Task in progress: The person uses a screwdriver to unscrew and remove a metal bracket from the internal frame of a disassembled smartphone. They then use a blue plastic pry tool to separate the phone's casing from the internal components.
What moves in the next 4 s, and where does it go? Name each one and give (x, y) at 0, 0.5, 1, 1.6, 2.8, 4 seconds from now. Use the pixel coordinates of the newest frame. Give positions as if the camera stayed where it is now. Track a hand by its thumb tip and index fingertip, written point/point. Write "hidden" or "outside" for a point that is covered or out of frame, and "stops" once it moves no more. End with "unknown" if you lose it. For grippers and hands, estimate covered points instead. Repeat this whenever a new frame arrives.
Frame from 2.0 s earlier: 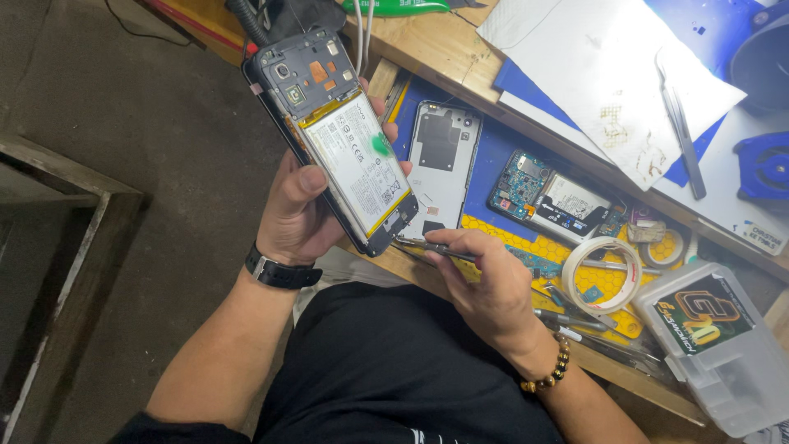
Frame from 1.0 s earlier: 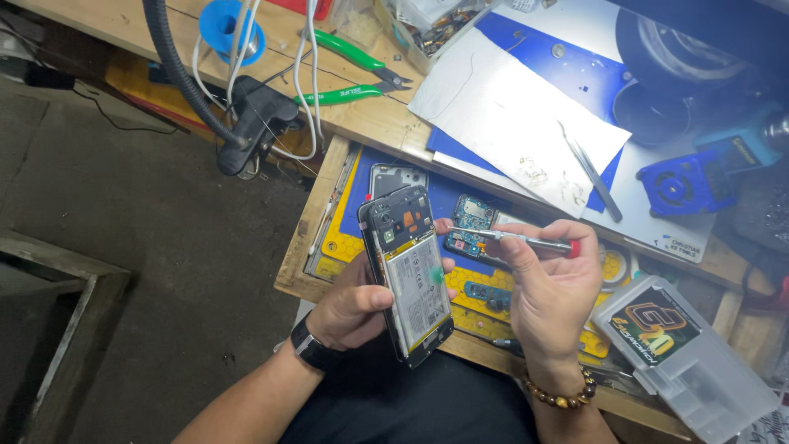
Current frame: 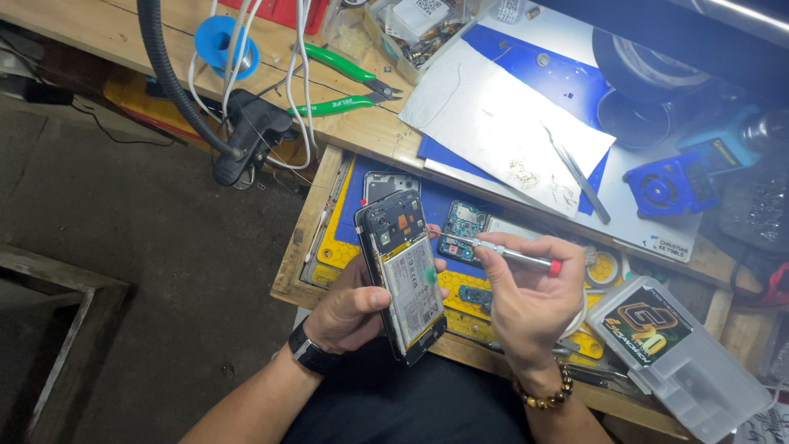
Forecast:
opened smartphone with exposed battery: (402, 275) (401, 273) (395, 275) (337, 225) (352, 235) (350, 205)
silver screwdriver with red cap: (503, 252) (487, 268) (488, 262) (482, 299) (459, 290) (473, 266)
left hand: (386, 292)/(424, 225) (384, 289)/(423, 226) (377, 288)/(417, 225) (312, 242)/(351, 178) (345, 258)/(367, 198) (352, 238)/(368, 168)
right hand: (486, 252)/(524, 241) (470, 268)/(507, 267) (469, 260)/(507, 259) (464, 306)/(507, 290) (450, 296)/(470, 272) (460, 274)/(484, 248)

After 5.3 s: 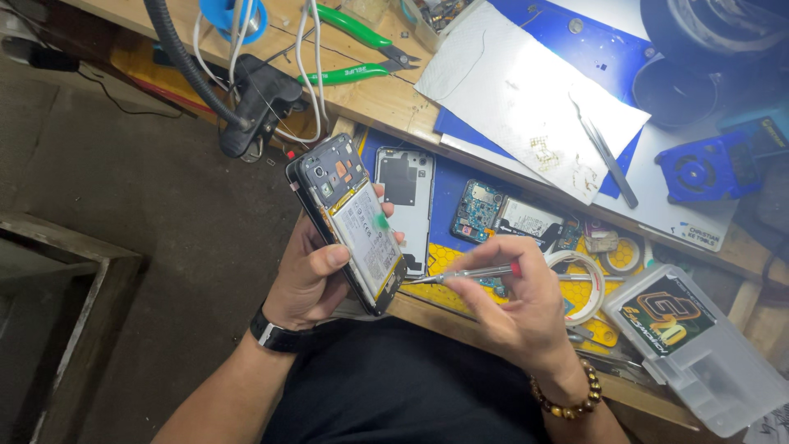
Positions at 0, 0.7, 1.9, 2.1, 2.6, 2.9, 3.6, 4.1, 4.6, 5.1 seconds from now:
opened smartphone with exposed battery: (349, 223) (349, 219) (298, 203) (299, 204) (294, 204) (293, 206) (295, 208) (295, 211) (302, 217) (293, 219)
blue phone back cover with gray interior: (404, 208) (404, 208) (404, 208) (404, 208) (404, 208) (404, 208) (404, 208) (404, 220) (434, 237) (417, 246)
left hand: (345, 250)/(368, 180) (349, 247)/(368, 179) (284, 228)/(319, 162) (287, 229)/(320, 162) (275, 239)/(316, 162) (275, 239)/(316, 162) (282, 241)/(320, 164) (280, 242)/(317, 165) (286, 241)/(325, 175) (276, 241)/(313, 168)
right hand: (458, 278)/(476, 251) (460, 286)/(479, 257) (463, 284)/(469, 255) (412, 263)/(417, 254) (432, 215)/(437, 212) (396, 245)/(389, 232) (448, 255)/(452, 250) (422, 255)/(440, 262) (465, 267)/(474, 263) (424, 295)/(441, 282)

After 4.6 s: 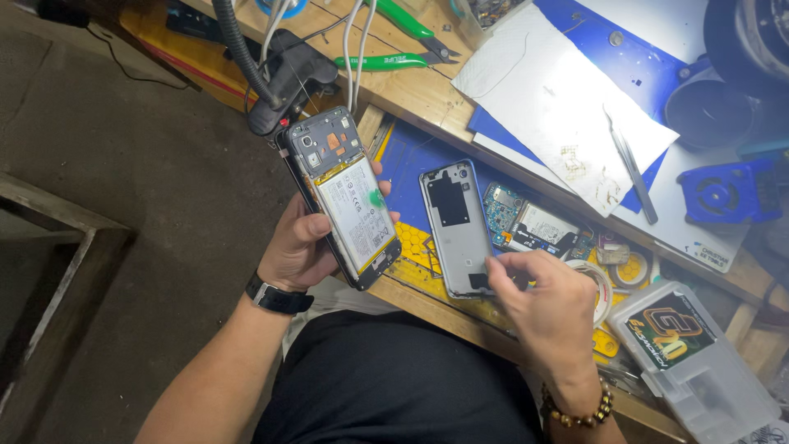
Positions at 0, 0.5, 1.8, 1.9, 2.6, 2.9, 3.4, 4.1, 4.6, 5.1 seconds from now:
opened smartphone with exposed battery: (340, 196) (333, 197) (368, 219) (377, 222) (438, 232) (444, 237) stops
blue phone back cover with gray interior: (457, 229) (442, 236) (487, 228) (494, 225) (480, 228) (471, 227) (463, 231) (458, 237) stops
left hand: (328, 220)/(363, 157) (321, 219)/(353, 148) (357, 236)/(384, 174) (368, 239)/(396, 180) (429, 245)/(450, 201) (443, 248)/(455, 206) (449, 251)/(458, 202) (455, 245)/(464, 200) stops
right hand: (492, 261)/(500, 258) (449, 285)/(466, 274) (475, 282)/(531, 240) (478, 282)/(532, 239) (500, 277)/(492, 236) (477, 288)/(482, 238) (463, 295)/(478, 243) (458, 294)/(469, 243) stops

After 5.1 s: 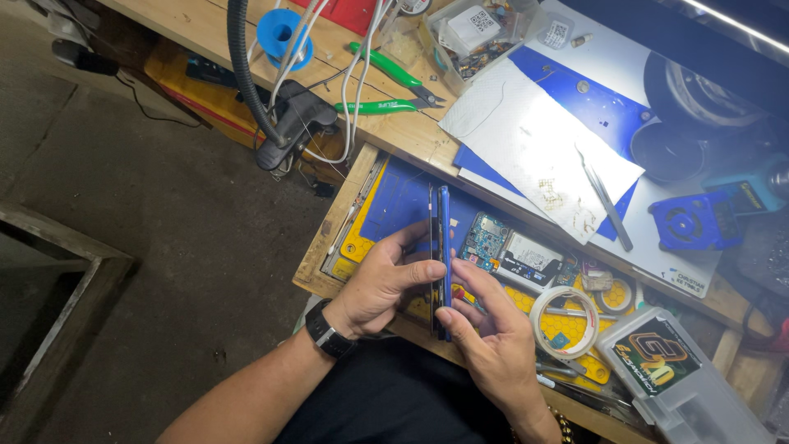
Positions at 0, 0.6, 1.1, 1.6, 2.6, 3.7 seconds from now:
blue phone back cover with gray interior: (445, 261) (447, 259) (447, 259) (448, 258) (444, 260) (449, 245)
right hand: (444, 314)/(457, 266) (450, 310)/(457, 265) (449, 310)/(456, 265) (454, 309)/(461, 266) (449, 309)/(455, 266) (458, 295)/(466, 264)

